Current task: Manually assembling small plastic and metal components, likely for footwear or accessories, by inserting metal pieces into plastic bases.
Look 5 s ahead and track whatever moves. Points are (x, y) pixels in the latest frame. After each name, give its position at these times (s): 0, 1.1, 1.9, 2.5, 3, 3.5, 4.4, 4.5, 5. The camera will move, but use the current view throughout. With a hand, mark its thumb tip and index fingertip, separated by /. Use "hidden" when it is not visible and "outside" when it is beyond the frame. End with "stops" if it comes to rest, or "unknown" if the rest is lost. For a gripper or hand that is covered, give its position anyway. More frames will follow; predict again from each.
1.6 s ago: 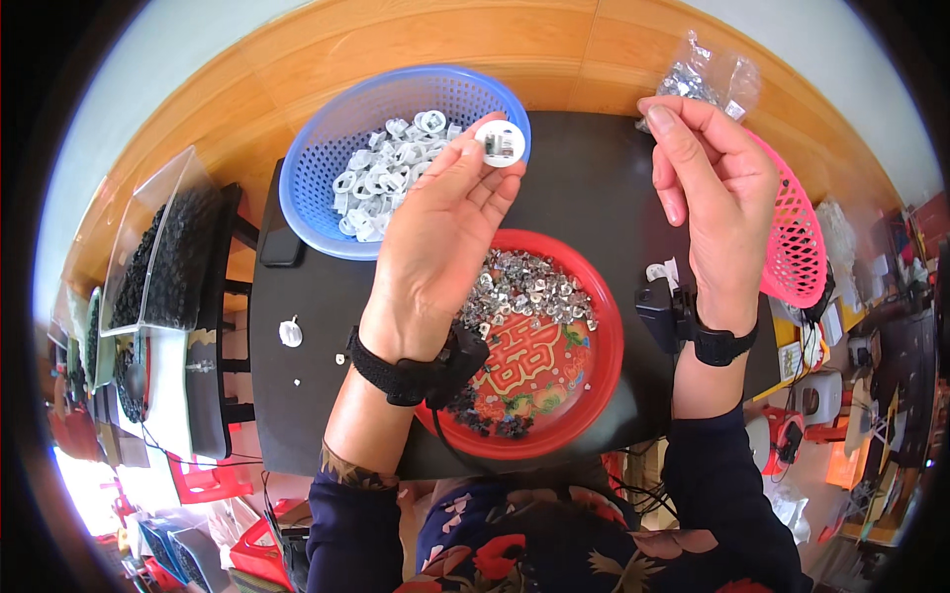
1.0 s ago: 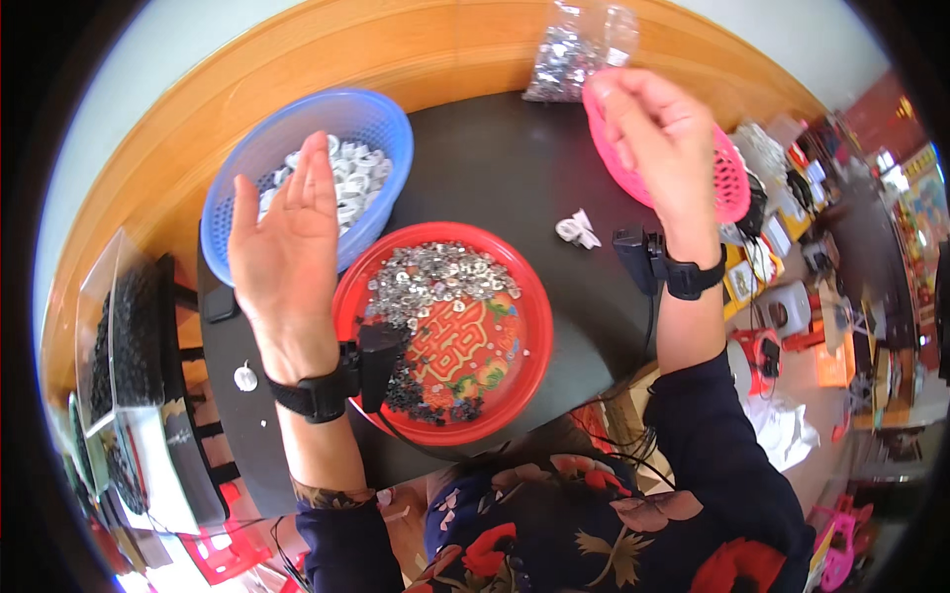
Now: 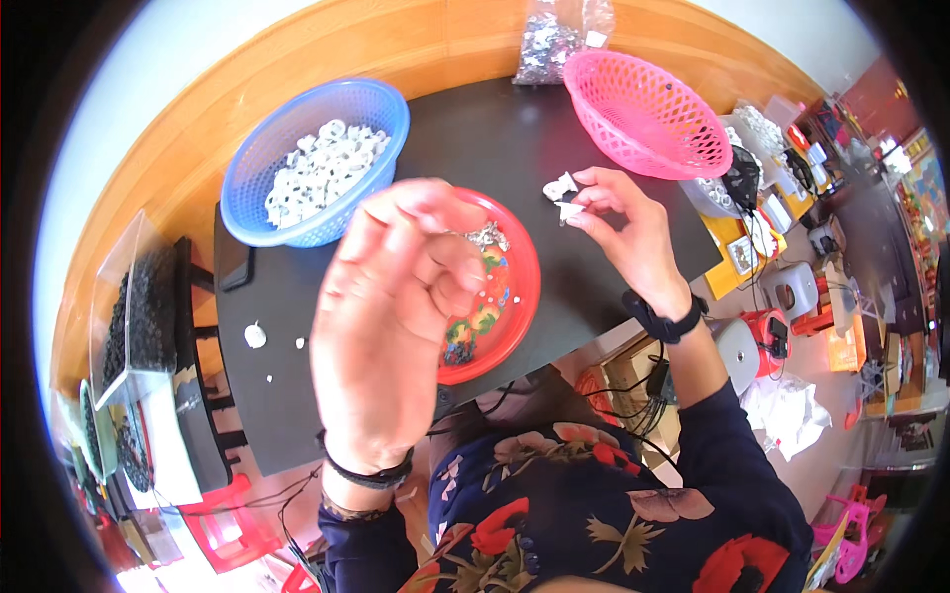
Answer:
white round plastic base: (570, 212) (483, 367) (475, 363) (475, 358) (473, 370) (419, 370) (442, 383) (451, 385) (473, 392)
small metal clip: hidden hidden hidden hidden hidden hidden (434, 329) (441, 355) (459, 373)
left hand: (391, 231)/(436, 200) (463, 375)/(465, 336) (466, 377)/(456, 341) (463, 373)/(455, 341) (454, 376)/(457, 339) (394, 380)/(405, 347) (418, 378)/(427, 356) (430, 377)/(440, 356) (449, 374)/(461, 369)
right hand: (576, 219)/(579, 184) (504, 376)/(503, 343) (495, 371)/(485, 348) (492, 369)/(486, 335) (486, 389)/(478, 348) (475, 273)/(464, 259) (449, 326)/(435, 323) (454, 353)/(439, 350) (493, 362)/(470, 368)

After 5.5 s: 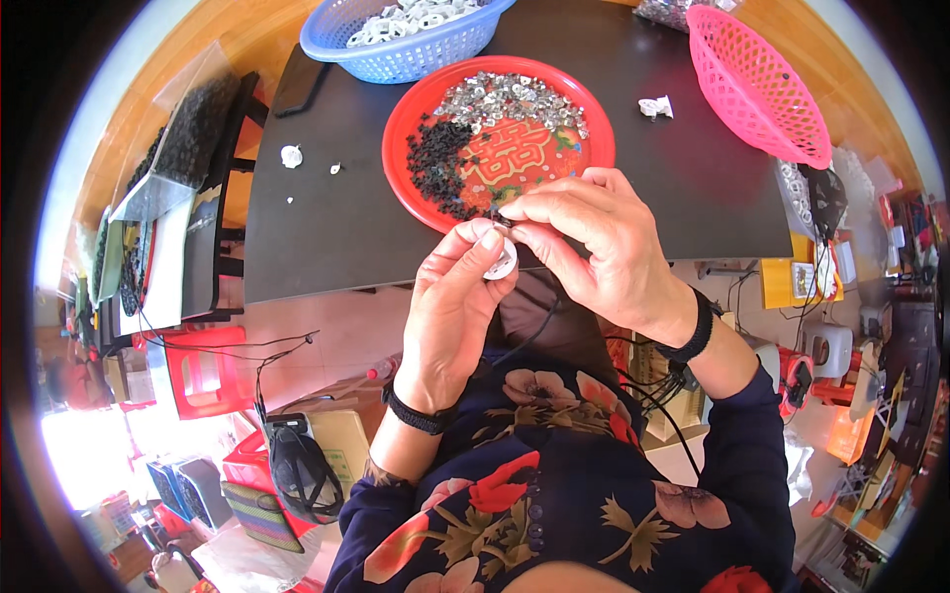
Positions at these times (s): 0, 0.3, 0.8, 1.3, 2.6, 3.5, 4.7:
white round plastic base: (500, 259) (498, 253) (494, 244) (479, 238) (488, 239) (488, 224) (651, 59)
small metal clip: (502, 221) (511, 217) (518, 209) (484, 237) (492, 237) (494, 226) hidden
left hand: (485, 232)/(490, 229) (502, 238)/(508, 229) (516, 237)/(510, 232) (450, 230)/(480, 203) (474, 240)/(490, 207) (477, 226)/(491, 193) (350, 506)/(346, 507)
right hand: (526, 235)/(523, 216) (543, 228)/(531, 211) (537, 222)/(543, 221) (509, 235)/(511, 228) (505, 236)/(502, 228) (511, 233)/(517, 222) (672, 83)/(655, 75)

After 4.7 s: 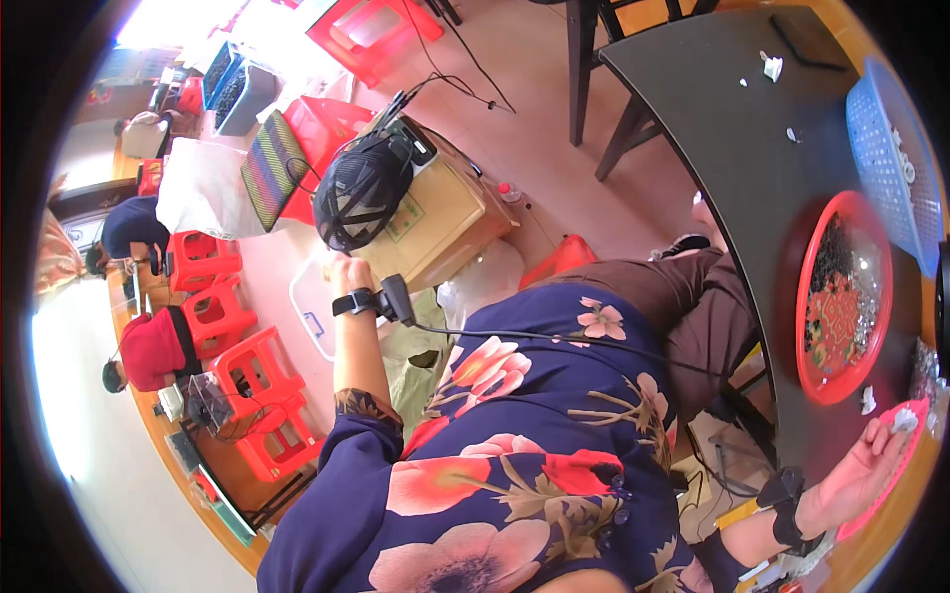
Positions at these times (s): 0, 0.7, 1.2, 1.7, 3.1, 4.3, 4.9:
white round plastic base: (904, 421) (878, 414) (880, 388) (872, 436) (822, 469) (803, 487) (791, 495)
small metal clip: hidden hidden hidden hidden (827, 458) (808, 475) (796, 485)
translucent white plastic bag: (482, 282) (482, 282) (482, 282) (482, 282) (531, 197) (598, 202) (579, 228)
left hand: (361, 248)/(356, 243) (371, 245)/(389, 259) (372, 232)/(387, 247) (444, 287)/(430, 248) (512, 198)/(504, 208) (608, 154)/(616, 157) (583, 194)/(586, 196)
right hand: (892, 441)/(895, 425) (870, 431)/(874, 423) (876, 403)/(879, 397) (869, 447)/(875, 439) (818, 482)/(825, 468) (801, 498)/(812, 484) (788, 509)/(799, 495)

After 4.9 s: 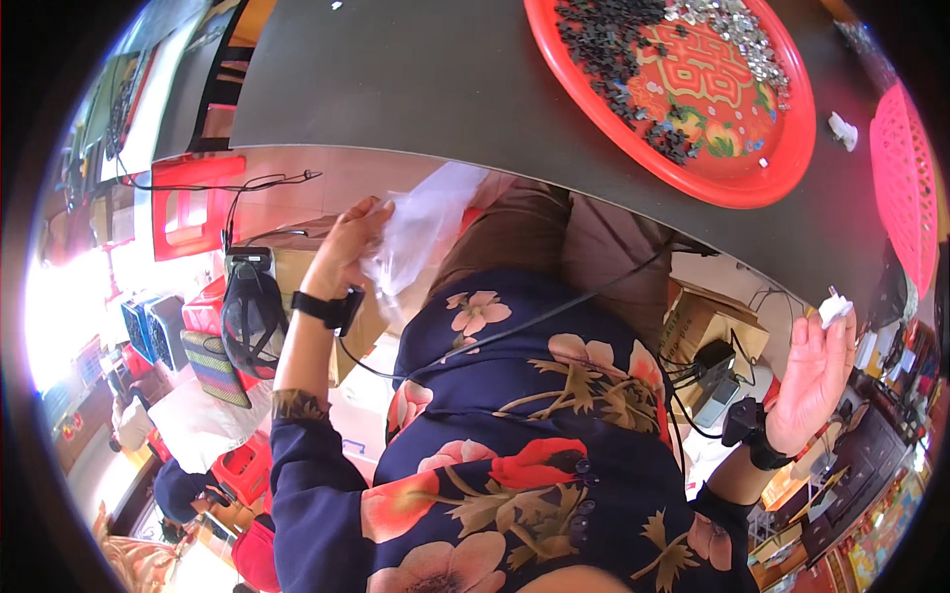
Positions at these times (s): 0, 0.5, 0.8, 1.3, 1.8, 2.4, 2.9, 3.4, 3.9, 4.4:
white round plastic base: (834, 308) (828, 299) (825, 313) (812, 308) (768, 273) (716, 172) (643, 109) (549, 53) (600, 77) (612, 77)
small metal clip: (833, 292) (826, 280) (823, 295) (809, 290) (770, 251) (720, 178) (649, 113) (549, 58) (601, 82) (613, 80)
translucent white plastic bag: (420, 230) (450, 212) (452, 199) (426, 175) hidden hidden hidden hidden hidden hidden
left hand: (391, 206)/(397, 203) (428, 125)/(435, 128) (394, 116)/(403, 111) (376, 120)/(392, 110) (548, 243)/(576, 192) (687, 175)/(711, 123) (607, 107)/(636, 67) (493, 45)/(527, 17) (553, 51)/(584, 23) (593, 39)/(629, 50)
right hand: (841, 329)/(844, 300) (835, 317)/(837, 287) (833, 327)/(837, 301) (821, 329)/(825, 303) (790, 291)/(787, 267) (766, 189)/(751, 169) (792, 127)/(787, 127) (750, 78)/(752, 78) (683, 42)/(692, 48) (698, 36)/(691, 53)

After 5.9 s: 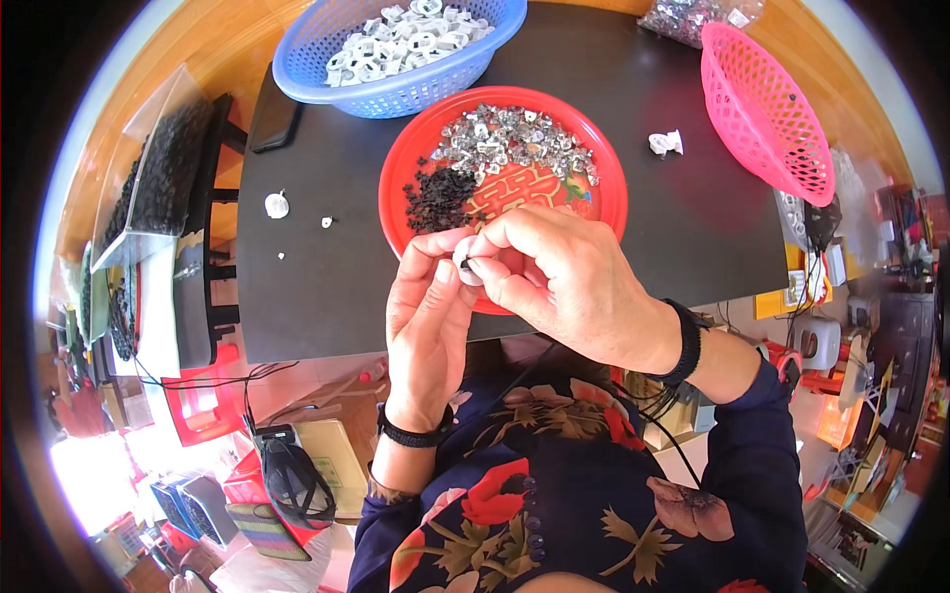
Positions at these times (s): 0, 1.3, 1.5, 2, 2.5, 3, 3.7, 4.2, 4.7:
white round plastic base: (469, 261) (462, 253) (462, 262) (440, 23) hidden hidden hidden hidden hidden
left hand: (444, 262)/(458, 229) (445, 272)/(449, 244) (450, 275)/(456, 249) (477, 277)/(484, 236) (471, 281)/(483, 252) (278, 360)/(300, 356) (380, 292)/(375, 285) (424, 271)/(415, 261) (391, 307)/(394, 299)
right hand: (487, 271)/(496, 254) (478, 272)/(478, 253) (482, 276)/(484, 259) (487, 21)/(493, 33) (579, 147)/(582, 143) (666, 202)/(664, 194) (692, 226)/(676, 225) (694, 227)/(681, 231) (677, 203)/(664, 201)

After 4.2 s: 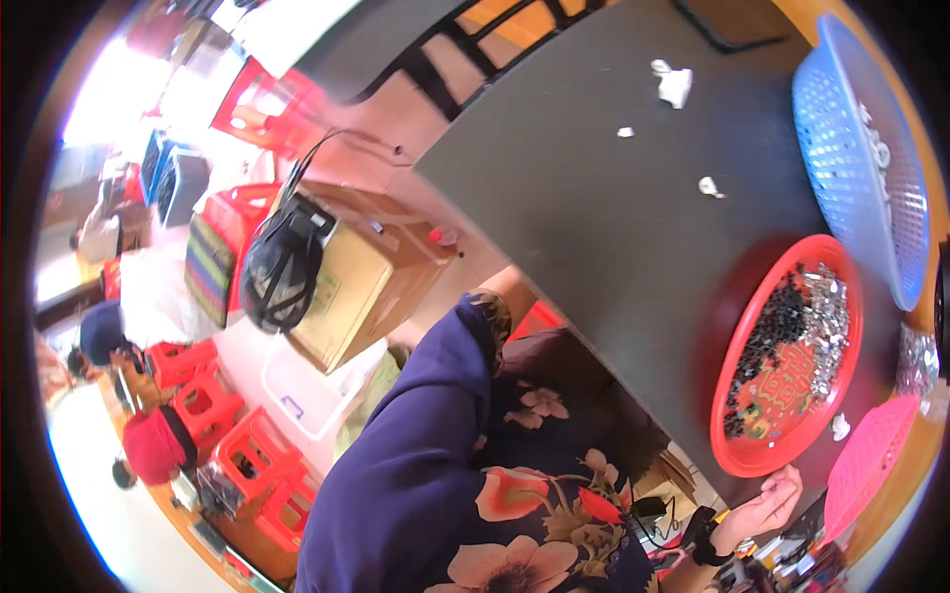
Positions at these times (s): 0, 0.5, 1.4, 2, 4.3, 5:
white round plastic base: (840, 425) (840, 425) (840, 425) (840, 425) (832, 386) (815, 452)
translucent white plastic bag: hidden (577, 265) (254, 317) (190, 390) hidden hidden
left hand: (593, 231)/(595, 215) (558, 242)/(569, 240) (112, 430)/(108, 407) (141, 452)/(137, 451) outside (808, 451)/(825, 402)
right hand: (791, 483)/(783, 472) (805, 463)/(798, 445) (795, 449)/(794, 432) (798, 440)/(801, 422) (818, 400)/(846, 386) (795, 472)/(836, 444)

